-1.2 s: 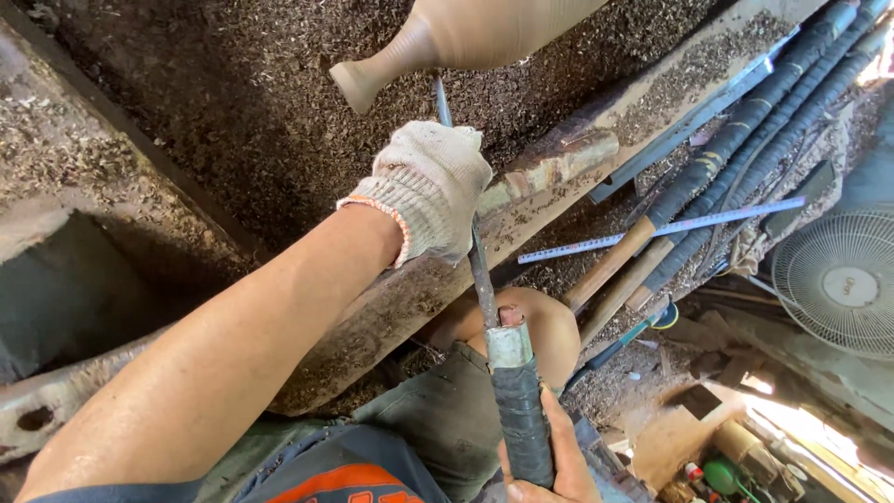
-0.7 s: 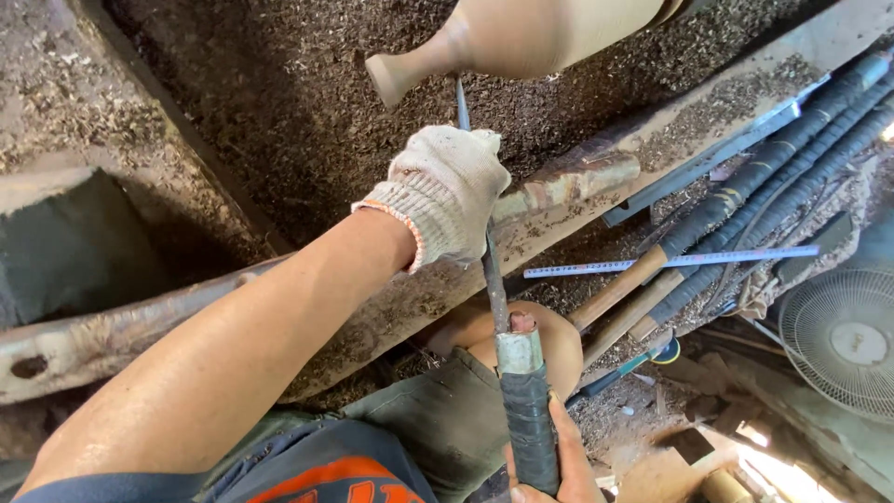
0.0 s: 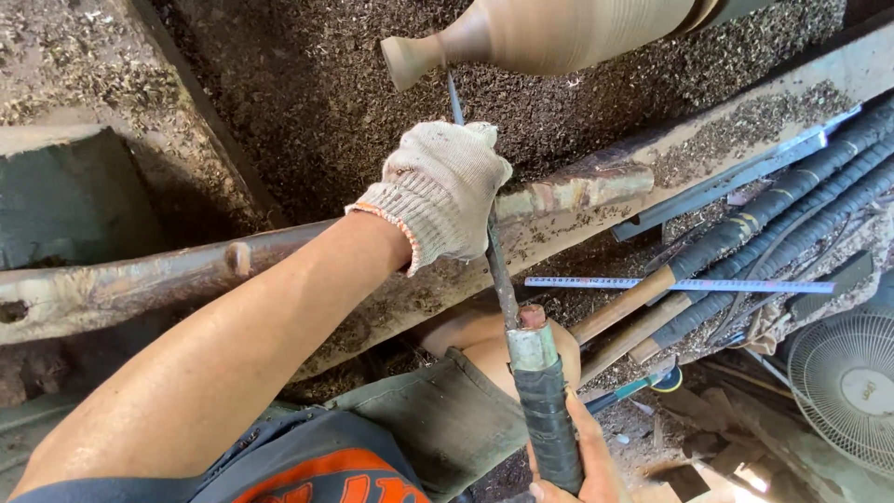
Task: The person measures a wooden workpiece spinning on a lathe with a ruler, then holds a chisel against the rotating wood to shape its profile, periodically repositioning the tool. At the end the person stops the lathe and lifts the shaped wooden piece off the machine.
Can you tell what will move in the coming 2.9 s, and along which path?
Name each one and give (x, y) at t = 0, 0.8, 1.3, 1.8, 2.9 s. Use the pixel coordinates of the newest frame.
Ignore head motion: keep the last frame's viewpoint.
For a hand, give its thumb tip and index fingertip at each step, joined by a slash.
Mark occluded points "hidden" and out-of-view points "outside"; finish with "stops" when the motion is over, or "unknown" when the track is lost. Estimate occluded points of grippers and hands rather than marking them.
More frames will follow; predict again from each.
long chisel with black-wrapped handle: (535, 363) (525, 367) (516, 383) (508, 371) (531, 264)
left hand: (467, 239)/(473, 197) (465, 234)/(468, 196) (475, 238)/(495, 190) (475, 65)/(447, 2) (289, 57)/outside
right hand: (533, 486)/(573, 397) (519, 491)/(557, 399) outside/(539, 418) (535, 456)/(535, 402) (486, 264)/(481, 242)

